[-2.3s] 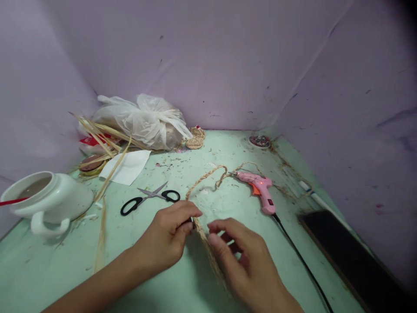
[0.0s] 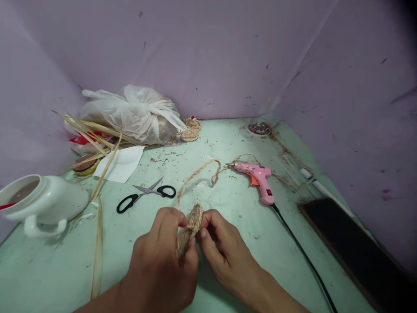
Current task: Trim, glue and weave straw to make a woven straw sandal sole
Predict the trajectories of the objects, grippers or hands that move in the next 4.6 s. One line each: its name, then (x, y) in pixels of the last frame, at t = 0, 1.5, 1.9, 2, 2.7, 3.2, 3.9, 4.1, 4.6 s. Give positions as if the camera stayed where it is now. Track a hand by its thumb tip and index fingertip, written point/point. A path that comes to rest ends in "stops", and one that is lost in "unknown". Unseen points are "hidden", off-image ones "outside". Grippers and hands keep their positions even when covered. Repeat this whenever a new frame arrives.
woven straw sandal sole: (188, 233) (195, 214) (197, 215) (198, 216) (195, 210) (194, 212) (204, 249) (207, 241) (203, 238)
braided straw cord: (197, 172) (202, 176) (204, 178) (206, 179) (209, 181) (215, 182) (199, 162) (189, 184) (213, 186)
left hand: (187, 237)/(188, 233) (190, 231)/(192, 241) (192, 236)/(198, 243) (192, 237)/(198, 246) (195, 230)/(196, 235) (199, 235)/(206, 231) (173, 207)/(185, 204) (177, 224)/(174, 230) (182, 208)/(175, 223)
right hand: (202, 233)/(202, 237) (202, 229)/(196, 223) (206, 230)/(201, 232) (207, 231)/(203, 233) (201, 222)/(206, 217) (204, 216)/(207, 208) (203, 224)/(199, 214) (209, 216)/(207, 205) (207, 215)/(209, 205)

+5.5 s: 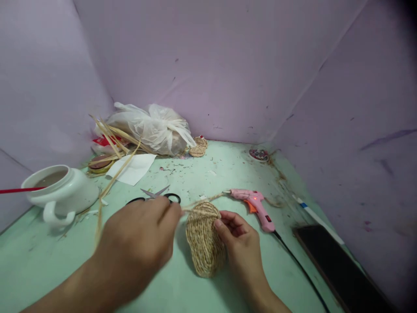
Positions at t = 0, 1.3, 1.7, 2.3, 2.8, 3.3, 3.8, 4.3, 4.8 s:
woven straw sandal sole: (205, 239) (196, 256) (196, 256) (201, 259) (202, 257) (202, 257) (202, 257) (204, 254) (203, 253)
braided straw cord: (212, 198) (208, 195) (203, 195) (205, 199) (204, 200) (203, 191) (205, 187) (203, 189) (201, 195)
pink hot glue gun: (255, 203) (273, 176) (253, 179) stops
left hand: (172, 221)/(177, 222) (156, 213)/(154, 223) (162, 214)/(156, 224) (178, 227)/(176, 231) (182, 223)/(175, 231) (182, 229)/(173, 238) (175, 231)/(173, 242) (177, 256)/(168, 269) (177, 258)/(171, 268)
right hand: (215, 221)/(217, 216) (267, 194)/(267, 190) (231, 193)/(232, 186) (204, 224)/(201, 223) (204, 227)/(201, 222) (207, 230)/(201, 226) (208, 229)/(199, 228) (207, 227)/(203, 234) (207, 226)/(203, 233)

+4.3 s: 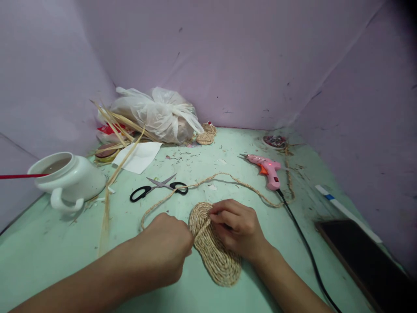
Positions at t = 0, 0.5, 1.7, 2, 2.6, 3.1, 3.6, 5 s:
woven straw sandal sole: (214, 246) (213, 246) (213, 244) (213, 243) (213, 249) (212, 257) (215, 246) (199, 254)
braided straw cord: (212, 177) (210, 184) (212, 182) (213, 182) (217, 181) (215, 182) (212, 185) (209, 187)
left hand: (185, 247)/(176, 259) (185, 248)/(179, 258) (187, 205)/(180, 218) (192, 209)/(187, 220) (200, 205)/(195, 212) (208, 208)/(204, 215) (193, 217)/(192, 223) (192, 206)/(186, 219)
right hand: (217, 217)/(212, 225) (217, 217)/(213, 224) (211, 211)/(208, 209) (211, 210)/(207, 209) (214, 215)/(215, 211) (216, 215)/(214, 215) (219, 208)/(219, 210) (207, 216)/(212, 212)

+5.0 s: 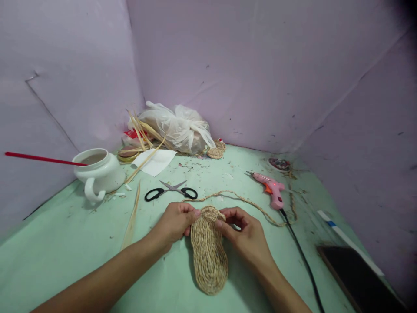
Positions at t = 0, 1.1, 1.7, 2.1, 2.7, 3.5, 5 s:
woven straw sandal sole: (208, 252) (216, 253) (219, 256) (218, 258) (221, 255) stops
black-handled scissors: (172, 190) (172, 190) (172, 190) (172, 190) (155, 192) (161, 152) (188, 177)
left hand: (202, 210)/(196, 221) (207, 215)/(200, 220) (210, 217)/(199, 224) (218, 217)/(213, 223) (196, 184)/(190, 187) (160, 166)/(159, 149) (185, 195)/(188, 194)
right hand: (217, 219)/(221, 217) (222, 213)/(215, 218) (221, 219)/(213, 220) (220, 221)/(215, 226) (223, 215)/(221, 223) (227, 213)/(225, 221) (227, 212)/(224, 214)

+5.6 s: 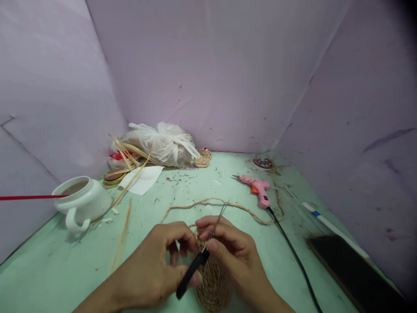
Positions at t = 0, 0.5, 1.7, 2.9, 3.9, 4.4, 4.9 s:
woven straw sandal sole: (212, 278) (212, 278) (212, 267) (212, 264) (210, 266) (213, 263) (209, 260)
braided straw cord: (205, 201) (205, 201) (207, 183) (209, 183) (205, 186) (209, 200) (205, 202)
black-handled scissors: (203, 252) (181, 224) (198, 230) (183, 209) (148, 205) stops
left hand: (201, 281)/(196, 261) (192, 245)/(194, 223) (191, 246)/(197, 216) (179, 226)/(181, 206) (187, 215)/(195, 212) (199, 230)/(193, 241) (197, 231)/(197, 232)
right hand: (208, 240)/(200, 244) (226, 213)/(210, 210) (209, 226)/(204, 233) (213, 220)/(209, 217) (210, 226)/(207, 231) (230, 235)/(226, 235) (217, 233)/(221, 230)

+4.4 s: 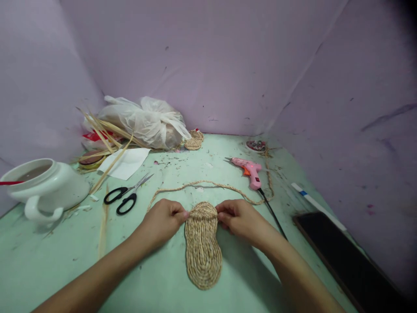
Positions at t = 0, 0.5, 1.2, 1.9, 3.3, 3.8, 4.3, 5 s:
woven straw sandal sole: (203, 246) (198, 245) (196, 247) (196, 265) (197, 265) (197, 263) (196, 262) (195, 265)
braided straw cord: (199, 183) (195, 185) (196, 183) (189, 188) (190, 188) (193, 187) stops
left hand: (189, 214)/(182, 225) (186, 215)/(186, 216) (184, 219)/(180, 224) (186, 221)/(184, 230) (181, 222)/(182, 227) (181, 222)/(181, 228) (182, 227)/(180, 233) (182, 229)/(181, 234)
right hand: (220, 217)/(216, 218) (207, 217)/(211, 213) (207, 220)/(203, 210) (192, 226)/(192, 223) (200, 232)/(193, 212) (201, 233)/(195, 216) (199, 236)/(195, 207) (198, 237)/(194, 206)

